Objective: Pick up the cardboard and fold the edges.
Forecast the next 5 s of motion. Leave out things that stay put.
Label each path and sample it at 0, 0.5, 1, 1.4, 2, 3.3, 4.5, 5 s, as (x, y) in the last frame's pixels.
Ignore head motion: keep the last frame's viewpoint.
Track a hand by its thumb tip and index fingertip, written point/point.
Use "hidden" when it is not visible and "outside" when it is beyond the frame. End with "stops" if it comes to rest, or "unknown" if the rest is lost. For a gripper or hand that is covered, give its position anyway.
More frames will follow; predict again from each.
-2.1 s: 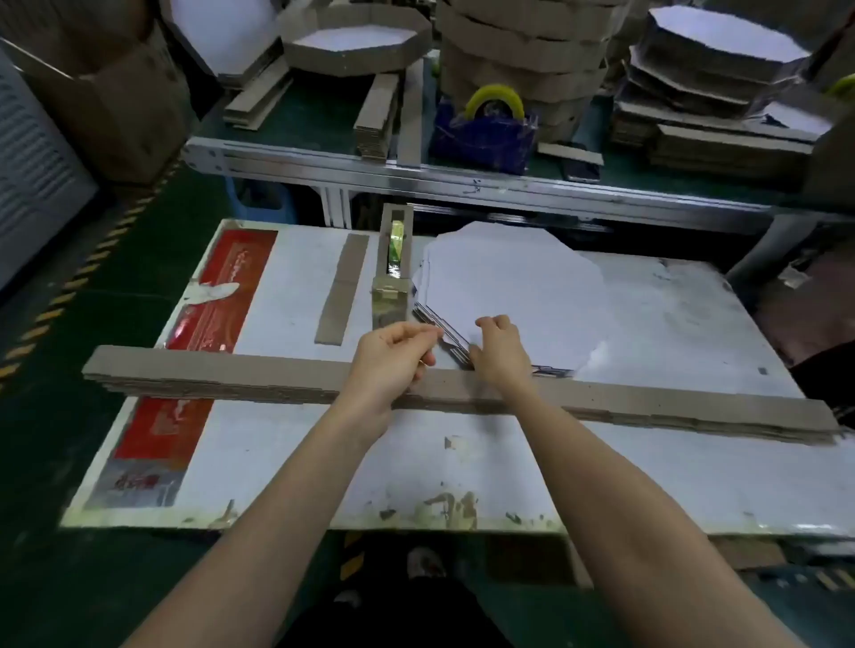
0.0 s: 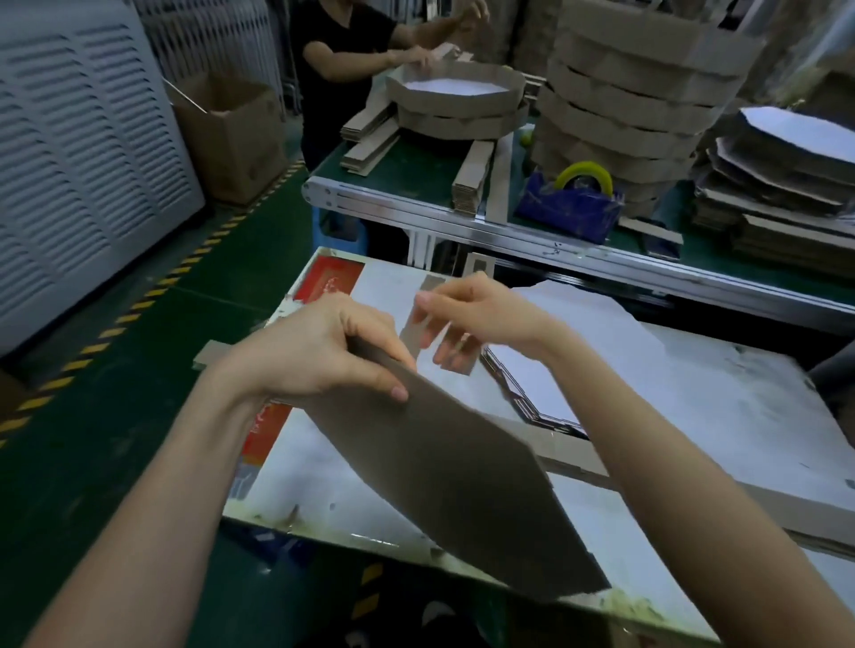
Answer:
polygonal cardboard panel: (448, 474) (458, 476) (456, 466) (441, 435) (466, 439) (477, 415) (484, 417) (481, 425)
long creased cardboard strip: (568, 450) (568, 450) (621, 430) (642, 362) (639, 290) (622, 366) (642, 366) (655, 363)
left hand: (409, 396)/(424, 379) (421, 392)/(435, 375) (433, 383)/(451, 358) (453, 352)/(440, 211) (502, 353)/(526, 239) (456, 350)/(419, 295) (494, 346)/(508, 301) (491, 359)/(509, 330)

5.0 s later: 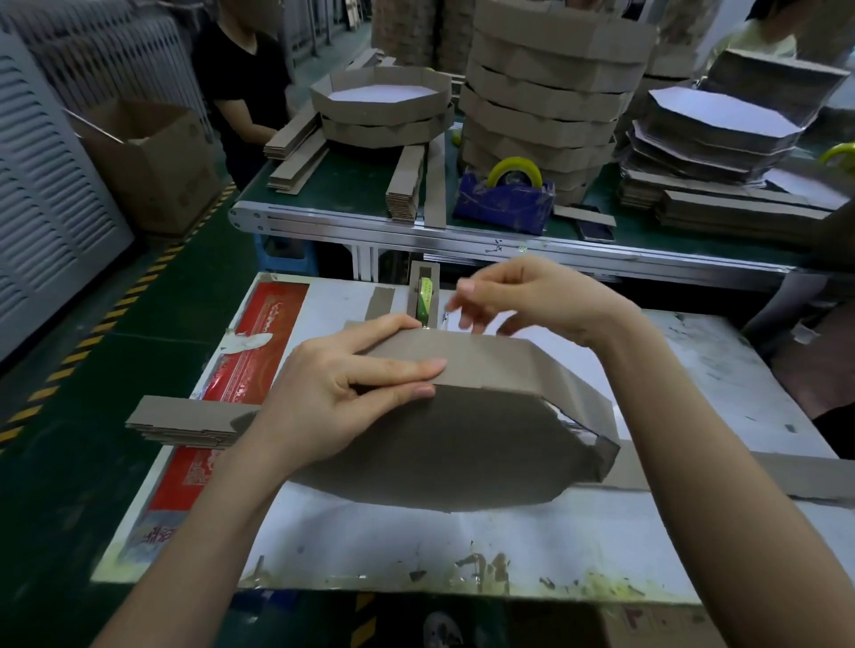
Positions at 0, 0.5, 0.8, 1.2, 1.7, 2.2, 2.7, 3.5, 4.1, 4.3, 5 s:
polygonal cardboard panel: (441, 441) (467, 448) (477, 432) (481, 434) (465, 432) (468, 424) (433, 419) (398, 481) (406, 478) (404, 475) (401, 467)
long creased cardboard strip: (568, 387) (548, 391) (547, 376) (552, 382) (553, 383) (553, 381) (541, 348) (532, 544) (500, 369) (497, 364) (506, 368)
piece of clear tape: hidden hidden hidden hidden hidden hidden (452, 237) (445, 373) (442, 383) (437, 380) (435, 381)
left hand: (426, 386)/(442, 351) (416, 393)/(428, 361) (423, 376)/(433, 347) (426, 377)/(435, 352) (420, 371)/(432, 347) (421, 365)/(435, 341) (425, 344)/(432, 323) (406, 393)/(434, 339) (405, 389)/(438, 350) (405, 392)/(441, 357) (415, 388)/(446, 361)
right hand: (455, 285)/(450, 314) (434, 329)/(435, 331) unknown

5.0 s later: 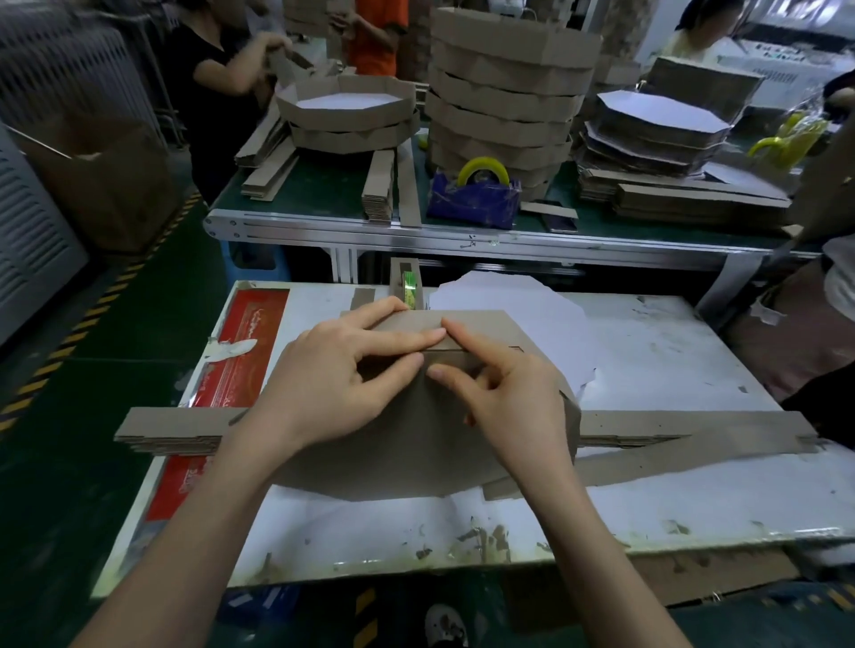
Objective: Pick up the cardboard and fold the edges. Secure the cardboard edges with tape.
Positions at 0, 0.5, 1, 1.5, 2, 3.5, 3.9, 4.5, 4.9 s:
polygonal cardboard panel: (414, 428) (426, 414) (414, 417) (413, 421) (389, 436) (416, 402) (411, 398) (411, 394) (380, 398)
long creased cardboard strip: (501, 331) (472, 320) (508, 337) (450, 334) (420, 356) (419, 333) (421, 325) (418, 320) (407, 298)
left hand: (423, 354)/(448, 329) (431, 350)/(439, 315) (530, 375)/(510, 276) (404, 373)/(400, 280) (381, 373)/(396, 328) (364, 356)/(375, 328) (370, 348)/(378, 323) (368, 346)/(384, 313) (366, 323)/(373, 296)
right hand: (429, 364)/(437, 317) (482, 332)/(480, 291) (507, 307)/(503, 343) (472, 323)/(486, 346) (414, 332)/(437, 352) (410, 312)/(408, 322) (406, 327)/(405, 338) (434, 337)/(429, 346) (445, 211)/(448, 185)

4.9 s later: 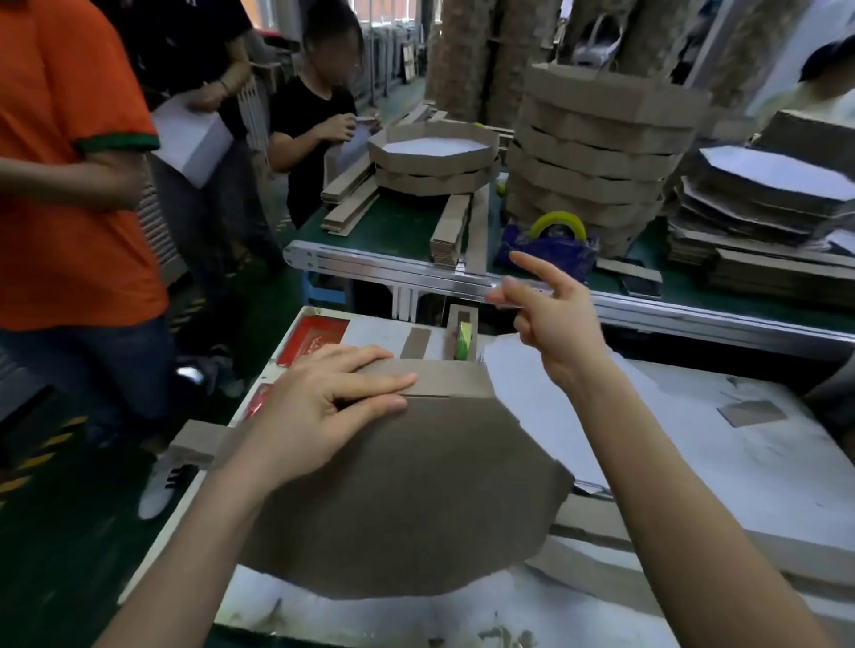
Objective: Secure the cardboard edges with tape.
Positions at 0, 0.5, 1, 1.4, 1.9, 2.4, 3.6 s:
polygonal cardboard panel: (401, 488) (347, 530) (342, 543) (345, 543) (352, 542) (376, 528) (462, 551)
long creased cardboard strip: (448, 378) (416, 405) (435, 423) (436, 422) (448, 427) (450, 419) (507, 445)
piece of clear tape: (492, 283) (396, 402) (400, 452) (401, 450) hidden hidden hidden
left hand: (400, 401)/(413, 371) (389, 438)/(378, 339) (370, 445)/(413, 411) (375, 440)/(413, 403) (422, 449)/(437, 414) (410, 457)/(424, 392) (452, 492)/(453, 377)
right hand: (506, 283)/(512, 254) (421, 423)/(392, 415) (422, 475)/(387, 468) (417, 485)/(382, 470) (424, 483)/(391, 493) (517, 388)/(489, 379) (505, 424)/(521, 437)

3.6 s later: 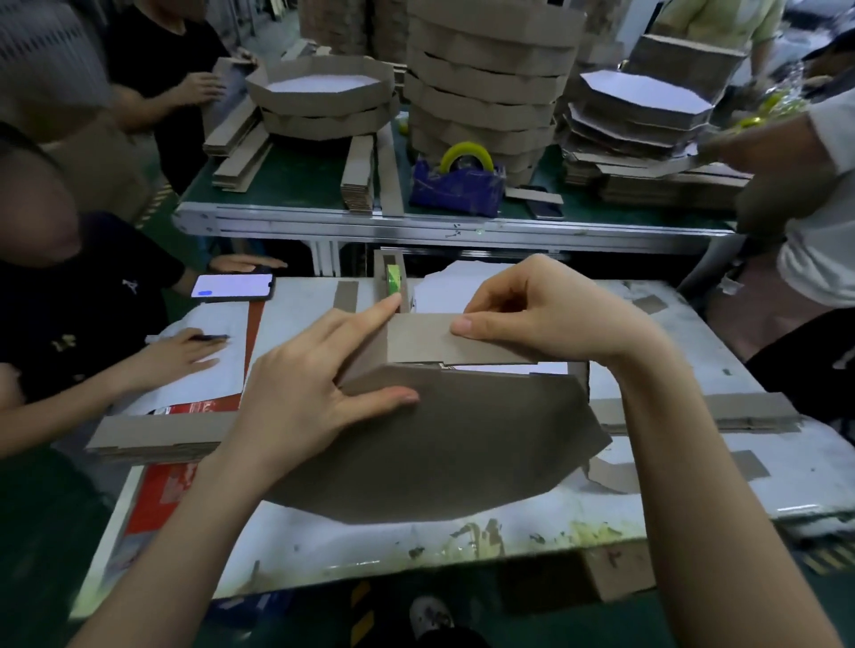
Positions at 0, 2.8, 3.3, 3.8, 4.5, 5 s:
polygonal cardboard panel: (430, 441) (463, 387) (456, 389) (453, 393) (422, 414) (394, 442)
long creased cardboard strip: (454, 342) (462, 321) (464, 319) (461, 320) (456, 319) (420, 337)
left hand: (412, 391)/(394, 292) (425, 337)/(431, 316) (422, 337)/(433, 314) (420, 332)/(431, 311) (420, 337)/(421, 288) (418, 367)/(405, 285)
right hand: (450, 321)/(465, 336) (393, 322)/(390, 325) unknown

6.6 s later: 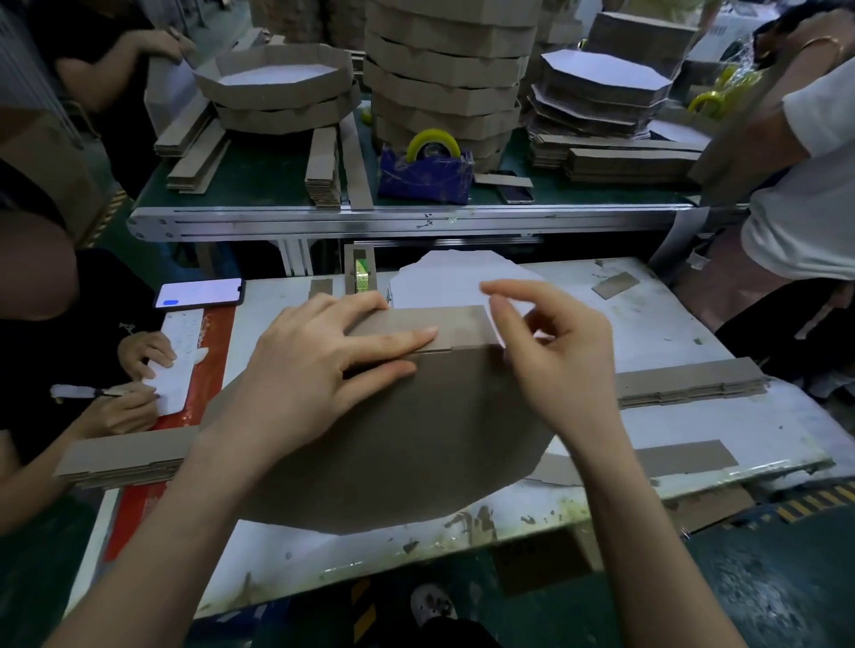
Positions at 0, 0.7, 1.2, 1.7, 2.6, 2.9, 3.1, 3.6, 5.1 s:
polygonal cardboard panel: (387, 438) (407, 422) (413, 433) (408, 433) (405, 413) (412, 406) (412, 400) (414, 396) (373, 431)
long creased cardboard strip: (434, 327) (450, 322) (416, 336) (436, 344) (416, 331) (413, 329) (411, 322) (415, 317) (390, 319)
left hand: (406, 358)/(428, 318) (463, 365)/(438, 275) (385, 387)/(358, 284) (397, 365)/(408, 317) (362, 351)/(377, 327) (358, 346)/(371, 325) (357, 343)/(368, 323) (359, 340)/(374, 317) (381, 340)/(358, 263)
right hand: (497, 300)/(481, 285) (481, 317)/(506, 370) (423, 316)/(448, 333) (433, 315)/(448, 333) (382, 300)/(388, 298) (356, 317)/(360, 312) (360, 299)/(357, 308) (364, 327)/(365, 343) (400, 285)/(386, 288)

